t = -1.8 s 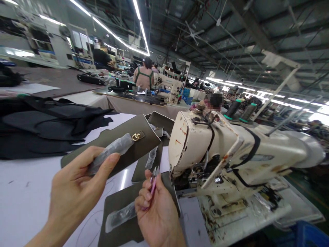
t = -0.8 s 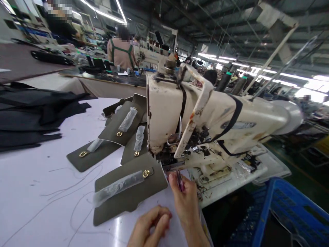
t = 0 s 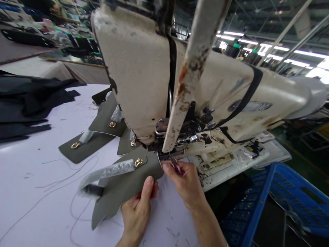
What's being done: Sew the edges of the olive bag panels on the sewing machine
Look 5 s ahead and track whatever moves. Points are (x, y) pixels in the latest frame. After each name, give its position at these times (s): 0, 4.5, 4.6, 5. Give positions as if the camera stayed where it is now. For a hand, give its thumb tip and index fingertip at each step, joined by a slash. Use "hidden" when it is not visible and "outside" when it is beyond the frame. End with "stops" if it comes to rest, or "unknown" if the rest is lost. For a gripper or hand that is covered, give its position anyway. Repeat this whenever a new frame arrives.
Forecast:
pink thread snips: (176, 167) (163, 167) (162, 169) (160, 171)
olive bag panel with wrapped handle: (125, 184) hidden (101, 172) (98, 175)
right hand: (163, 167)/(158, 171) (149, 155)/(142, 171) (150, 154)/(142, 172) (149, 154)/(141, 169)

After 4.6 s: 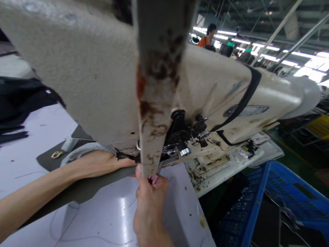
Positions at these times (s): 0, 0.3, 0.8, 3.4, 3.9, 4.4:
pink thread snips: (155, 178) (153, 180) (157, 177) (171, 184) (173, 177) hidden
olive bag panel with wrapped handle: (87, 184) (85, 186) (106, 208) (145, 222) (143, 211) (146, 201)
right hand: (141, 163)/(133, 183) (141, 162)/(132, 179) (142, 164)/(137, 181) (156, 186)/(157, 197) (153, 181)/(154, 189) (152, 166)/(154, 175)

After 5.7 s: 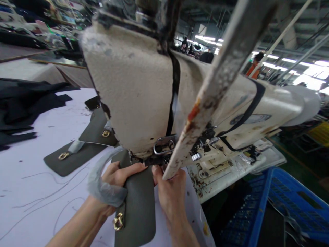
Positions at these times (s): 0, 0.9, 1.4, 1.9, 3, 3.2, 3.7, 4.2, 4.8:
pink thread snips: hidden (168, 174) (167, 174) (168, 178) (172, 176) (172, 176) (169, 177) (167, 187) (180, 167)
olive bag panel with wrapped handle: (135, 196) hidden hidden (136, 193) (140, 188) (141, 188) (141, 188) (141, 187) (141, 181)
right hand: (156, 166)/(156, 182) (153, 171)/(147, 183) (153, 169)/(147, 183) (149, 175)/(160, 188) (150, 172)/(150, 177) (150, 172)/(149, 177) (150, 175)/(152, 181) (152, 187)/(150, 173) (165, 175)/(159, 173)

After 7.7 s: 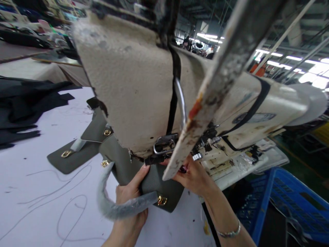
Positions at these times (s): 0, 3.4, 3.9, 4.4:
pink thread snips: (183, 169) (158, 180) (172, 175) (173, 178)
olive bag panel with wrapped handle: (140, 174) (114, 153) (115, 194) (118, 197)
right hand: (164, 174)/(159, 166) (147, 166)/(141, 182) (155, 173)/(164, 187) (155, 176)/(161, 192)

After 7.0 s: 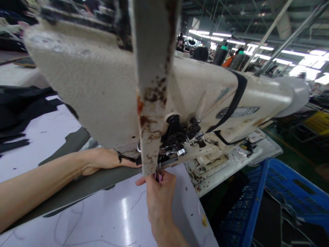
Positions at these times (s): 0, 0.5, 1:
pink thread snips: (158, 176) (150, 179) (157, 179)
olive bag panel with wrapped handle: hidden (79, 189) (118, 215)
right hand: (145, 166)/(136, 183) (146, 162)/(128, 180) (144, 167)/(141, 182)

